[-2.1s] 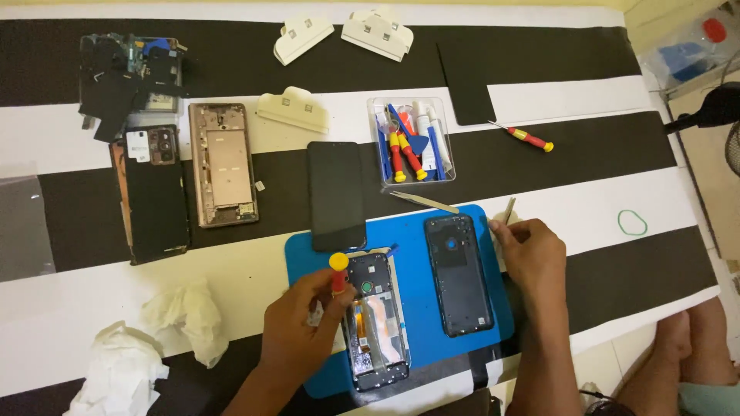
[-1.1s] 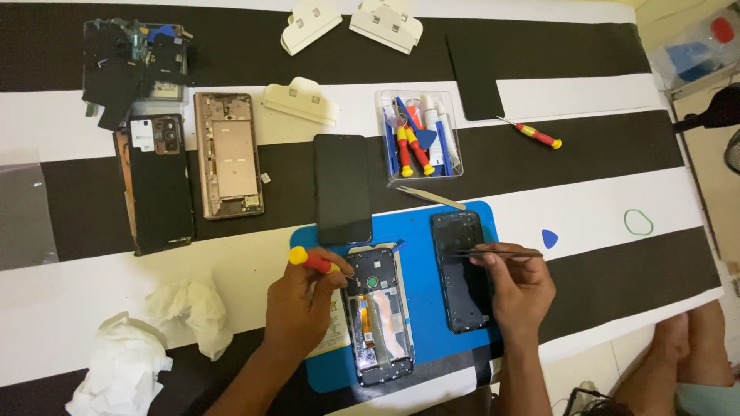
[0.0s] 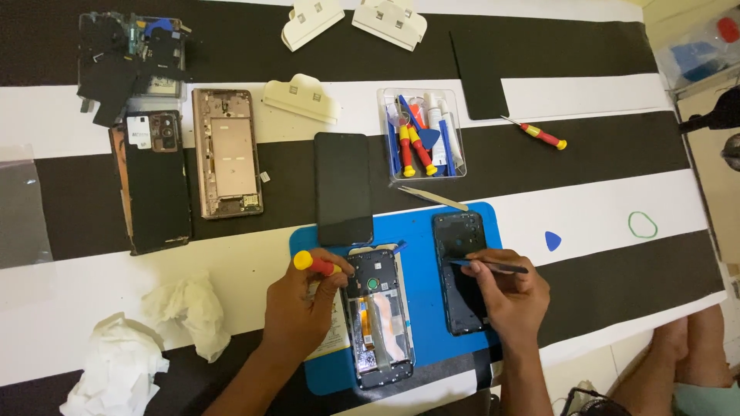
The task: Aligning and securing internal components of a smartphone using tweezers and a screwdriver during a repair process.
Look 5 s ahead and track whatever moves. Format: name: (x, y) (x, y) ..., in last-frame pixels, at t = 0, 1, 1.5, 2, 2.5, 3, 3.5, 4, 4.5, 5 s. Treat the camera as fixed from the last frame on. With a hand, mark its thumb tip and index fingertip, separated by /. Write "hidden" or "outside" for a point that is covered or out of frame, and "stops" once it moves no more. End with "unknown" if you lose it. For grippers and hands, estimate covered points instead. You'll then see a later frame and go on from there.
red and yellow screwdriver: (325, 267) (324, 266) (312, 266) (308, 272) stops
metal tweezers: (488, 265) (483, 273) (480, 298) (400, 290) stops
right hand: (473, 268)/(478, 259) (466, 273)/(472, 262) (457, 296)/(462, 296) (389, 293)/(391, 289) stops

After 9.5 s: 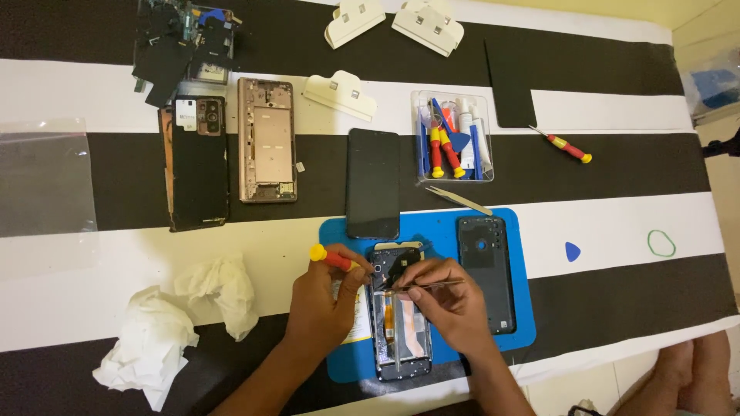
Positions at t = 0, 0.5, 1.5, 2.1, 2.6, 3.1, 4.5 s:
red and yellow screwdriver: (342, 263) (347, 269) (347, 271) (348, 273) (360, 283) (370, 280) hidden
metal tweezers: (424, 285) (425, 287) (426, 287) (426, 286) (439, 285) (575, 254) (559, 258)
left hand: (361, 268)/(365, 268) (367, 278)/(370, 278) (364, 277)/(367, 275) (366, 279)/(368, 280) (373, 288)/(375, 287) (377, 286)/(380, 276) (364, 307)/(392, 258)
right hand: (416, 293)/(417, 286) (413, 293)/(417, 285) (413, 294)/(419, 286) (412, 294)/(416, 284) (424, 291)/(431, 286) (567, 249)/(614, 240) (375, 306)/(377, 281)

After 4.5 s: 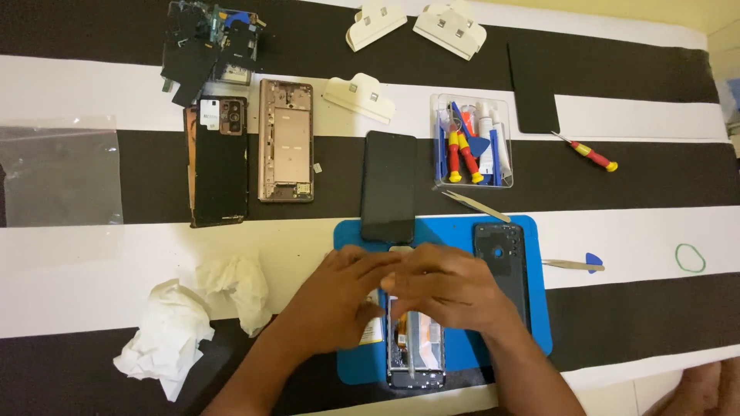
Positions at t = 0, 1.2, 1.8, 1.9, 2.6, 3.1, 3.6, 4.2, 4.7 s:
red and yellow screwdriver: hidden (399, 302) (390, 311) (388, 305) (399, 315) (395, 323) (402, 317) (623, 287) (581, 314)
left hand: (376, 310)/(406, 262) (386, 318)/(405, 258) (384, 312)/(408, 259) (392, 314)/(407, 273) (391, 320)/(413, 275) (394, 319)/(412, 273) (391, 315)/(409, 275) (397, 315)/(406, 266) (395, 301)/(399, 259)
right hand: (386, 309)/(389, 285) (397, 304)/(397, 288) (384, 306)/(372, 310) (387, 289)/(371, 303) (392, 313)/(378, 312) (402, 315)/(380, 317) (393, 312)/(385, 316) (613, 257)/(636, 238) (549, 278)/(556, 260)

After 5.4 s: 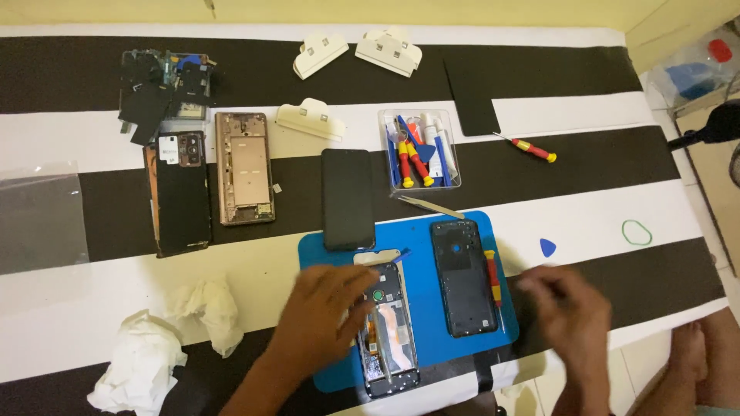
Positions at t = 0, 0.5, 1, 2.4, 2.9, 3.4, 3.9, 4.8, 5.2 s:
metal tweezers: (491, 291) (476, 319) (491, 291) (487, 287) (480, 272) (475, 268) (478, 270) (439, 296) (422, 286)
left hand: (370, 307)/(375, 273) (405, 334)/(406, 309) (355, 294)/(356, 270) (355, 296)/(356, 270) (354, 295)/(354, 269) (356, 295)/(356, 271) (355, 294)/(357, 270) (361, 297)/(368, 280) (369, 298)/(374, 298)
right hand: (525, 284)/(524, 281) (451, 324)/(447, 321) (476, 290)/(476, 284) (474, 290)/(476, 280) (473, 278)/(465, 273) (467, 273)/(460, 274) (465, 272)/(461, 277) (424, 295)/(425, 298) (418, 282)/(416, 287)

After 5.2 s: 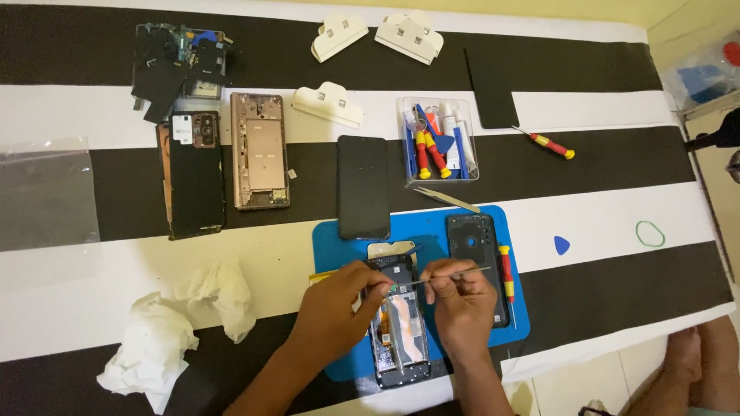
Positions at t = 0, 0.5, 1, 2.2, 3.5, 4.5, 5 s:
red and yellow screwdriver: (508, 278) (508, 278) (508, 278) (508, 278) (508, 278) (520, 270) (422, 235)
metal tweezers: (444, 276) (446, 282) (443, 276) (430, 261) (470, 270) (540, 243) (540, 243)
left hand: (385, 286)/(388, 286) (390, 291)/(395, 296) (388, 283)/(393, 284) (366, 285)/(376, 272) (366, 284)/(371, 265) (367, 282)/(371, 265) (377, 283)/(376, 257)
right hand: (435, 272)/(434, 277) (430, 281)/(432, 285) (428, 274)/(429, 277) (414, 264)/(411, 263) (466, 272)/(464, 269) (516, 274)/(526, 245) (423, 244)/(440, 212)

